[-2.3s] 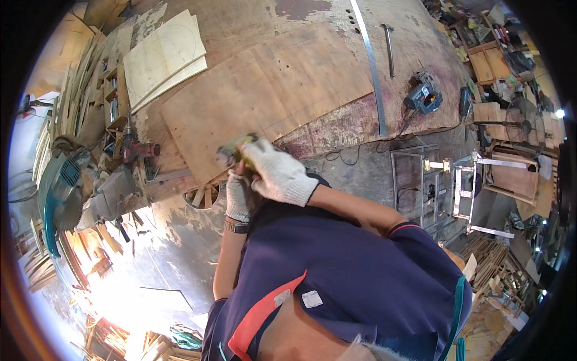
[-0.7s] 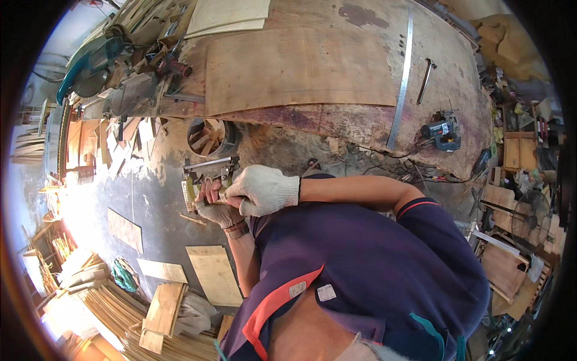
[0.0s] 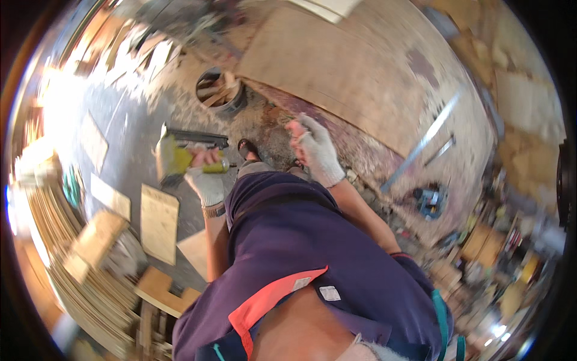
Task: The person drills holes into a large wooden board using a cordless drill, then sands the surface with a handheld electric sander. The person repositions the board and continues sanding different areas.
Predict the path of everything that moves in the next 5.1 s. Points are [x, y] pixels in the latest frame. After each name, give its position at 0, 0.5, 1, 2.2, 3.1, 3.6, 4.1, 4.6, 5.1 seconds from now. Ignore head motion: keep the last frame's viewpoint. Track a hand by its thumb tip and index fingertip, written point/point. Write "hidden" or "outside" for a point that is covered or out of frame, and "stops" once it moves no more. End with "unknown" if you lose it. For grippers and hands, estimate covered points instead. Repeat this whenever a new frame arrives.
yellow-green pneumatic nail gun: [187, 156] [219, 136] [250, 114] [261, 82] hidden hidden hidden hidden hidden
clear air hose: hidden hidden hidden hidden [332, 202] [394, 227] [394, 223] [398, 231] [324, 224]
left hand: [206, 155]/[200, 146] [214, 137]/[223, 136] [259, 115]/[254, 121] [278, 95]/[267, 86] [285, 197]/[285, 193] [269, 198]/[270, 181] [246, 191]/[245, 177] [273, 179]/[272, 167] [313, 211]/[322, 200]
right hand: [297, 126]/[292, 126] [293, 57]/[296, 63] [311, 56]/[316, 65] [298, 63]/[303, 70] [409, 199]/[405, 191] [379, 210]/[378, 209] [362, 187]/[365, 192] [383, 212]/[395, 214] [372, 253]/[355, 250]

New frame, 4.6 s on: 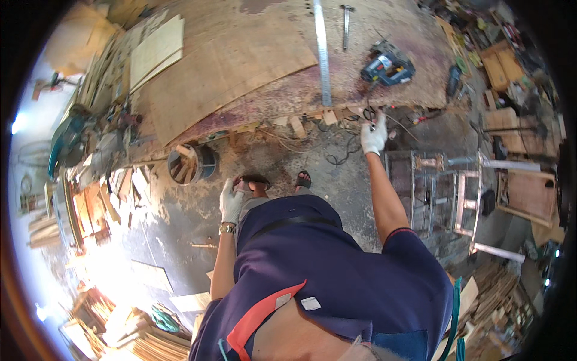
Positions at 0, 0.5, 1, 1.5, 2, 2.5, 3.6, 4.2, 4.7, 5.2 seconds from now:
clear air hose: [395, 122] [295, 172] [260, 182] [188, 226] [122, 207] [162, 150] [164, 177] [221, 155] [230, 154] hidden
red and black cordless drill: [131, 120] [131, 120] [131, 120] [131, 120] [131, 120] [131, 120] [135, 113] [189, 110] [317, 129] [315, 128]
large brown plywood board: [227, 70] [227, 70] [227, 70] [227, 70] [227, 70] [227, 70] [227, 70] [227, 70] [223, 71] [236, 83]
left hand: [242, 184]/[237, 177] [284, 178]/[282, 163] [163, 249]/[164, 244] [115, 325]/[116, 322] [75, 266]/[78, 263] [137, 204]/[141, 203] [152, 209]/[156, 209] [148, 174]/[142, 173] [171, 150]/[169, 156] [203, 153]/[212, 152]
right hand: [363, 121]/[376, 112] [328, 160]/[310, 174] [479, 113]/[472, 115] [309, 70]/[298, 64] [149, 107]/[147, 99] [149, 115]/[156, 117] [137, 122]/[141, 116] [184, 129]/[187, 115] [305, 141]/[313, 130] [304, 145]/[313, 133]

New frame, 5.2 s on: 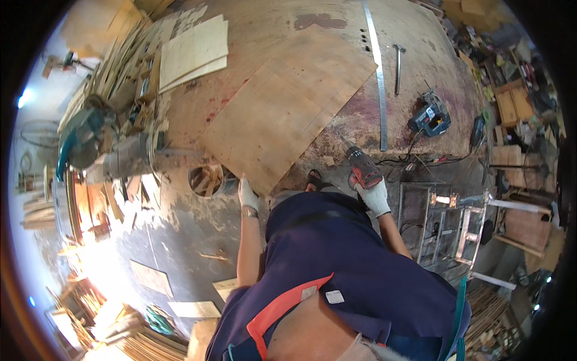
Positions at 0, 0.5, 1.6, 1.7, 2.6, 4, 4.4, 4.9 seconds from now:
red and black cordless drill: [362, 168] [361, 195] [362, 156] [363, 154] [357, 154] stops
large brown plywood board: [284, 106] [277, 146] [284, 152] [284, 153] [286, 155] stops
left hand: [240, 174]/[247, 173] [254, 209]/[259, 208] [263, 215]/[266, 216] [266, 218]/[269, 219] [272, 220]/[274, 221] stops
right hand: [350, 183]/[358, 171] [355, 211]/[359, 196] [374, 177]/[371, 166] [374, 173]/[370, 161] [367, 171]/[367, 160] stops

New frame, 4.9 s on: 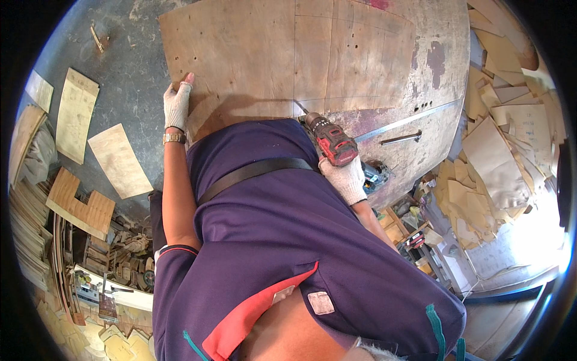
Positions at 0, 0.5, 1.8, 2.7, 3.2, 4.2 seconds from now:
red and black cordless drill: [332, 141] [330, 141] [323, 146] [319, 132] [336, 139] [334, 135]
large brown plywood board: [293, 54] [292, 54] [289, 62] [287, 53] [285, 45] [223, 44]
left hand: [191, 75]/[189, 76] [190, 75]/[189, 76] [187, 80]/[185, 82] [186, 77]/[183, 81] [177, 43]/[175, 47] [99, 77]/[102, 85]
right hand: [322, 158]/[327, 150] [321, 157]/[327, 152] [315, 160]/[324, 155] [312, 148]/[319, 147] [321, 157]/[328, 148] [313, 150]/[323, 139]

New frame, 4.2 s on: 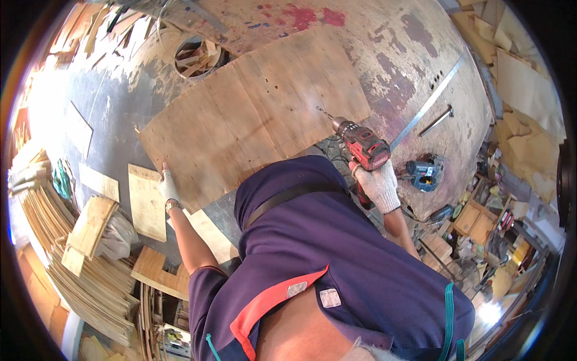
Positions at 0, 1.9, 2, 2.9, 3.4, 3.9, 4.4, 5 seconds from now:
red and black cordless drill: [362, 145] [321, 85] [322, 86] [321, 77] [324, 80] [313, 81] [309, 77] [307, 77]
large brown plywood board: [254, 113] [258, 153] stops
left hand: [164, 164]/[169, 170] [170, 210]/[178, 222] [170, 210]/[178, 222] [171, 210]/[178, 220] [171, 208]/[178, 221] [171, 209]/[180, 217] [171, 209]/[177, 221] [169, 206]/[179, 215]
right hand: [350, 166]/[356, 153] [329, 105]/[329, 92] [330, 105]/[330, 92] [326, 100]/[325, 81] [332, 102]/[330, 81] [322, 99]/[325, 87] [320, 93]/[322, 81] [313, 95]/[321, 87]

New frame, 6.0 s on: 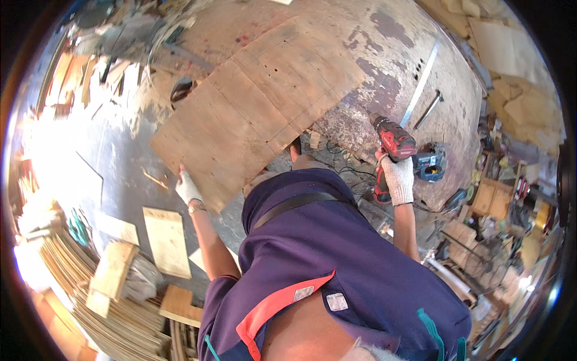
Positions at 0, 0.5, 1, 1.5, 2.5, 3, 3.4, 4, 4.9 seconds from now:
red and black cordless drill: [394, 142] [379, 118] stops
large brown plywood board: [257, 104] [289, 65] [286, 70] [292, 74] [306, 91] [298, 124] [294, 128] [293, 131] [291, 139]
blue and black electric jigsaw: [429, 164] [429, 164] [429, 159] [425, 166] [375, 204] [371, 195] [362, 174] [350, 159] [350, 157]
left hand: [180, 165]/[186, 170] [218, 138]/[223, 137] [224, 142]/[228, 145] [225, 137]/[218, 147] [245, 127]/[232, 131] [246, 187]/[241, 190] [245, 140]/[239, 141] [253, 144]/[244, 146] [253, 143]/[243, 146]
right hand: [377, 153]/[382, 148] [373, 130]/[385, 126] [420, 154]/[425, 160] [442, 174]/[437, 171] [382, 210]/[386, 204] [374, 214]/[377, 205] [378, 198]/[376, 179] [371, 173]/[364, 159] [371, 173]/[366, 159]

